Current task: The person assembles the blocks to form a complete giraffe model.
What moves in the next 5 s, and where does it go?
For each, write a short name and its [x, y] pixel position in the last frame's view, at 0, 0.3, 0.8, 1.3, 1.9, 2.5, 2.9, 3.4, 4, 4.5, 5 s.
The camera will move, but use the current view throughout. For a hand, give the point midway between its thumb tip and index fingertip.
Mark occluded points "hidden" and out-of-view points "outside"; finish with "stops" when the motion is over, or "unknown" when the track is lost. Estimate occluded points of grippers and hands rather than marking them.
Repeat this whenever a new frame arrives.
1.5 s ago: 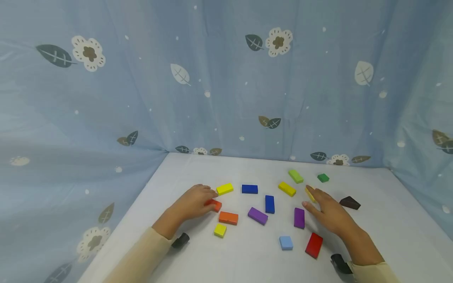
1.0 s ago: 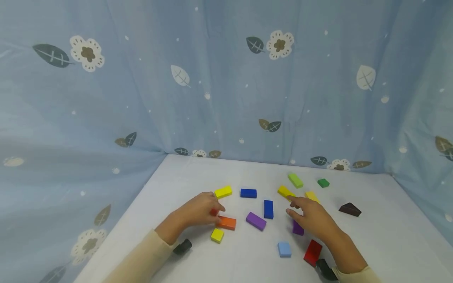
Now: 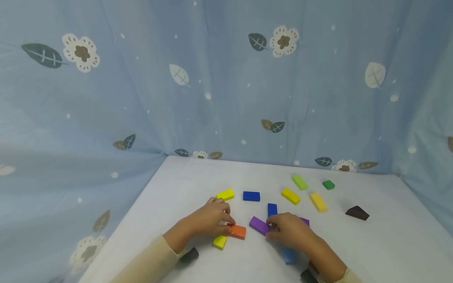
orange rectangular block: [236, 231] [242, 234] [246, 234] [250, 235] stops
left hand: [232, 232] [238, 234] [239, 234] [243, 232] stops
right hand: [265, 235] [264, 234] [263, 232] [260, 231] [258, 237] [257, 238] [257, 237] [257, 238] [257, 237] [258, 235] [274, 217]

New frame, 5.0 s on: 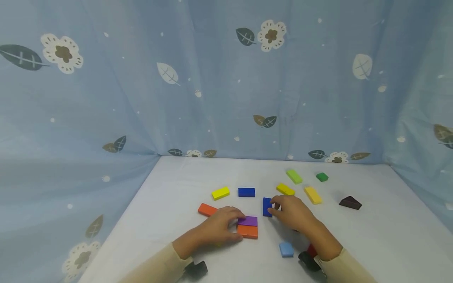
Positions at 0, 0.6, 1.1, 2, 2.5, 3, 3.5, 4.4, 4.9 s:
dark blue rectangular block: [268, 207] [268, 207] [268, 206] [271, 220] [272, 226] [270, 229] stops
right hand: [268, 212] [269, 209] [268, 209] [270, 224] [271, 231] [269, 234] stops

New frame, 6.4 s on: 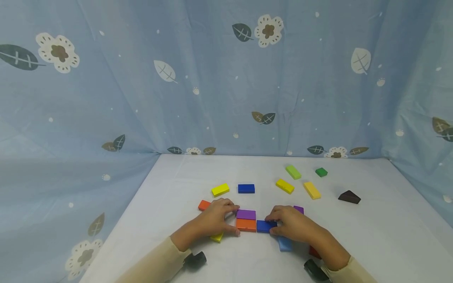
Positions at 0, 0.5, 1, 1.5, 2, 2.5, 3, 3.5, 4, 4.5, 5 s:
purple rectangular block: [299, 210] [299, 210] [299, 210] [299, 210] [299, 210] [299, 210] [299, 210] [299, 210] [298, 216] [289, 213] [282, 212]

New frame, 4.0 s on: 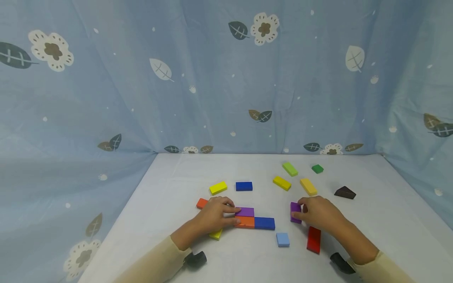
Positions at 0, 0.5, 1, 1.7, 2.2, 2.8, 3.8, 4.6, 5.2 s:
purple rectangular block: [296, 212] [286, 210] [280, 208] [268, 209] [264, 210] stops
right hand: [294, 215] [288, 214] [279, 212] [267, 213] [261, 218] [261, 219] [262, 220] [262, 223] [261, 223]

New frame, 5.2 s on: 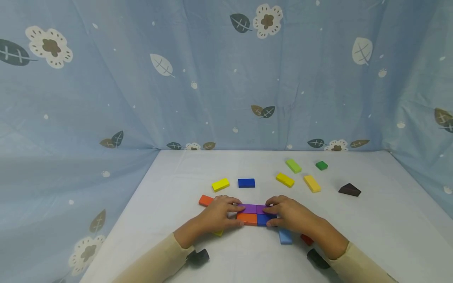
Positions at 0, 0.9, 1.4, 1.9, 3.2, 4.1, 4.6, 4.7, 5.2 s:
light blue square block: [285, 237] [285, 237] [285, 237] [285, 237] [285, 237] [286, 237] [300, 215] [303, 209] [314, 211]
right hand: [264, 221] [263, 221] [265, 218] [264, 218] [266, 219] [283, 243] [296, 218] [299, 214] [311, 215]

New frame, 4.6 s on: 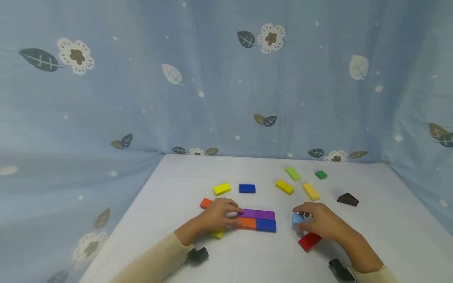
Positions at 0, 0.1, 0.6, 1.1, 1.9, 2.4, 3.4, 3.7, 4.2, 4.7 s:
light blue square block: [298, 219] [301, 214] [312, 216] [321, 215] [327, 216] stops
red rectangular block: [310, 241] [310, 241] [310, 241] [310, 241] [310, 241] [309, 240] [290, 240] [288, 241] stops
right hand: [294, 223] [297, 219] [309, 220] [317, 220] [317, 219] [314, 241] [290, 241] [287, 241] stops

